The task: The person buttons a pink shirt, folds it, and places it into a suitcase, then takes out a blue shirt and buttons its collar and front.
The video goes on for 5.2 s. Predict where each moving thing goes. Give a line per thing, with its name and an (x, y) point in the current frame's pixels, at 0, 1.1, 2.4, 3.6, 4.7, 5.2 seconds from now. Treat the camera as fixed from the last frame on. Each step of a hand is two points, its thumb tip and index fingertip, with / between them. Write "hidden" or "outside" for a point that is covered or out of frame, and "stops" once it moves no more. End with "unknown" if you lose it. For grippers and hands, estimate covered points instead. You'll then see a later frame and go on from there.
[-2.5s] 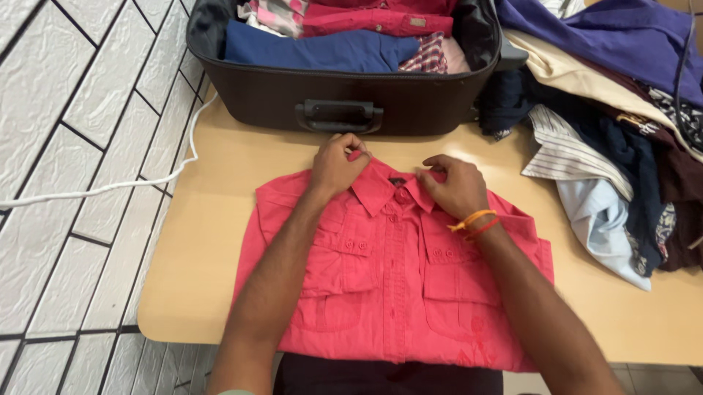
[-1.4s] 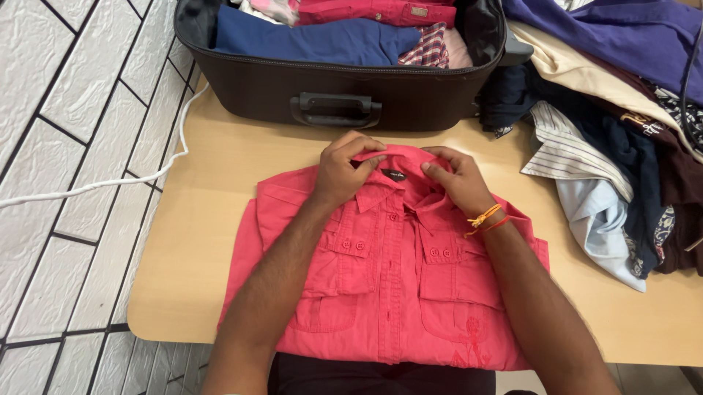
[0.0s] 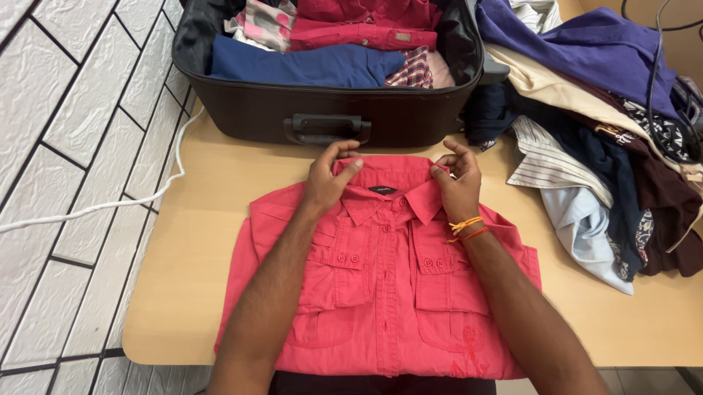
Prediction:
pink button-up shirt: (381, 276) (384, 282) (379, 311) (440, 326) (453, 315) (444, 321)
left hand: (358, 162)/(356, 144) (348, 171)/(338, 158) (234, 354)/(229, 340) (462, 375)/(464, 323) outside/(443, 332) outside/(413, 390)
right hand: (433, 169)/(445, 144) (429, 181)/(439, 155) (413, 326)/(447, 266) (526, 340)/(460, 284) outside/(473, 348) outside/(469, 369)

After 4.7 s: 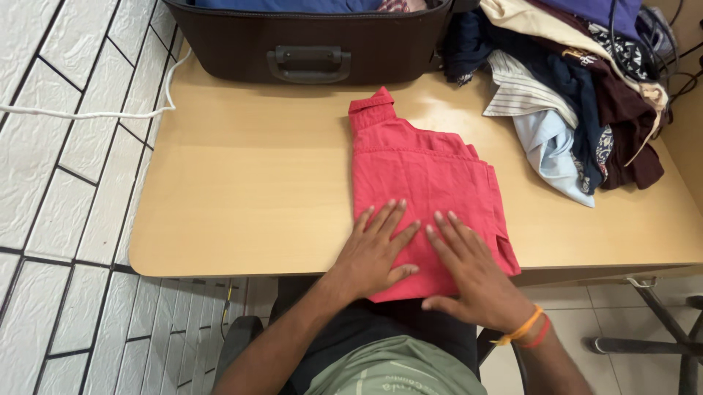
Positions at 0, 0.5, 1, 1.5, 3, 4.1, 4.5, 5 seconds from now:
pink button-up shirt: (426, 203) (419, 213) (417, 173) (406, 164) (381, 221) outside outside outside
open black suitcase: (311, 22) (311, 22) (311, 22) (311, 22) (335, 2) outside outside outside
left hand: (418, 275)/(419, 222) (366, 282)/(393, 270) (350, 159)/(348, 141) (388, 224)/(391, 161) (332, 238)/(344, 208) outside (276, 6)/outside (321, 12)/outside
right hand: (431, 291)/(442, 222) (480, 283)/(442, 251) (482, 164)/(477, 140) (398, 208)/(408, 146) (353, 72)/(371, 63) (339, 42)/(357, 39) (337, 36)/(353, 28) (339, 38)/(354, 31)

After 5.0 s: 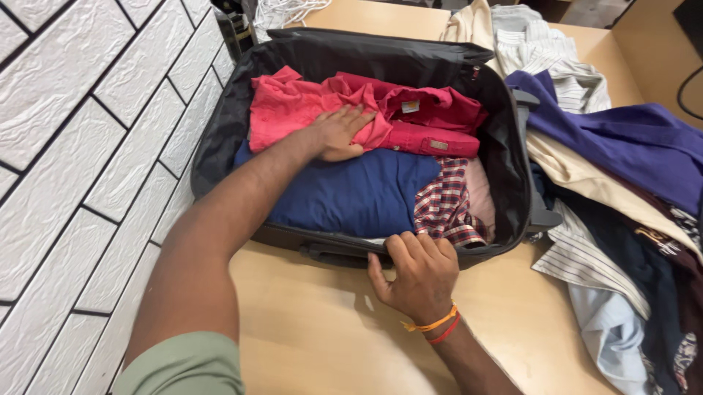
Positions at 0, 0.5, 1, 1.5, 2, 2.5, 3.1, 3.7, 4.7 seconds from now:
purple-blue shirt with plaid collar: (615, 140) (615, 140) (615, 140) (637, 143) (686, 112) (484, 228) (402, 364) outside (406, 369)
open black suitcase: (362, 154) (376, 148) (362, 155) (363, 177) (353, 227) stops
left hand: (360, 150)/(371, 109) (373, 246)/(363, 207) (360, 239)/(350, 204) (362, 260)/(357, 214) (361, 267)/(357, 218) (357, 255)/(341, 226) outside outside outside
right hand: (372, 252)/(392, 248) (378, 249)/(394, 244) (383, 234)/(389, 207) (670, 219)/outside outside outside outside outside (537, 385)/(568, 349)

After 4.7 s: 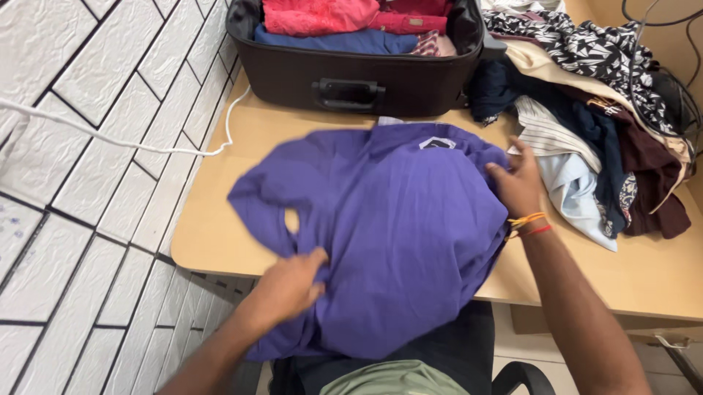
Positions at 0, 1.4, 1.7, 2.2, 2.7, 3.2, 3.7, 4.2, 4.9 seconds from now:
purple-blue shirt with plaid collar: (395, 236) (375, 231) (373, 233) (370, 231) (368, 223) (369, 219) (371, 210) (369, 222) (365, 225)
left hand: (328, 292)/(324, 258) (382, 150)/(381, 142) (382, 155)/(378, 147) (379, 145)/(377, 138) (381, 147)/(379, 143) (376, 138)/(373, 135) (379, 143)/(375, 139) (379, 147)/(377, 144) (374, 142)/(372, 136)
right hand: (489, 167)/(509, 139) (415, 155)/(413, 139) (411, 155)/(411, 146) (392, 156)/(391, 150) (395, 152)/(386, 150) (393, 153)/(386, 151) (392, 152)/(385, 151) stops

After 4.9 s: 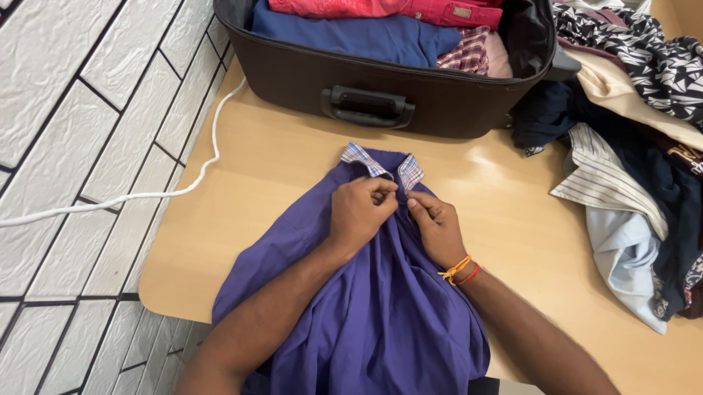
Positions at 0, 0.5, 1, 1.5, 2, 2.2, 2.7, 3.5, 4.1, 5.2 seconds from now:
purple-blue shirt with plaid collar: (368, 296) (368, 293) (370, 296) (369, 295) (370, 289) (370, 288) (370, 294) (368, 293) (362, 281) (382, 256)
left hand: (395, 192)/(393, 183) (394, 192)/(395, 186) (400, 197)/(395, 189) (398, 200)/(400, 193) (405, 200)/(402, 188) (405, 201)/(401, 189) (407, 203)/(404, 192) (403, 204)/(397, 198) (344, 155)/(339, 155) (396, 144)/(395, 130)
right hand: (410, 203)/(402, 197) (409, 207)/(400, 196) (404, 214)/(399, 197) (411, 202)/(411, 192) (415, 198)/(414, 184) (414, 199)/(416, 182) (415, 202)/(426, 181) (412, 206)/(424, 178) (438, 194)/(462, 167) (473, 159)/(481, 142)

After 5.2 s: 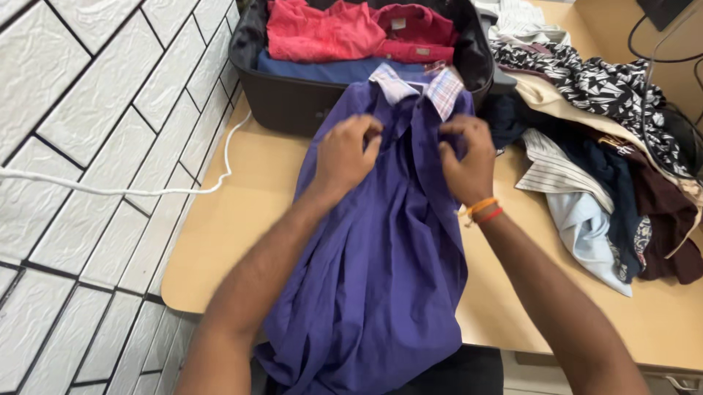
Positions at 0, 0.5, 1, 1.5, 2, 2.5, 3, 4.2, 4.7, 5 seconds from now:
purple-blue shirt with plaid collar: (379, 236) (377, 251) (381, 249) (381, 248) (380, 256) stops
left hand: (379, 139)/(377, 127) (382, 166)/(381, 143) (376, 176)/(368, 165) (390, 176)/(401, 166) (388, 204)/(376, 189) (399, 205)/(394, 201) (403, 193)/(391, 200) (400, 182)/(400, 176) (398, 183)/(392, 172) (399, 184)/(391, 174)
right hand: (443, 145)/(446, 130) (408, 177)/(427, 138) (425, 172)/(434, 148) (432, 171)/(445, 143) (424, 192)/(420, 158) (428, 188)/(421, 155) (432, 188)/(422, 160) (419, 189)/(416, 162) stops

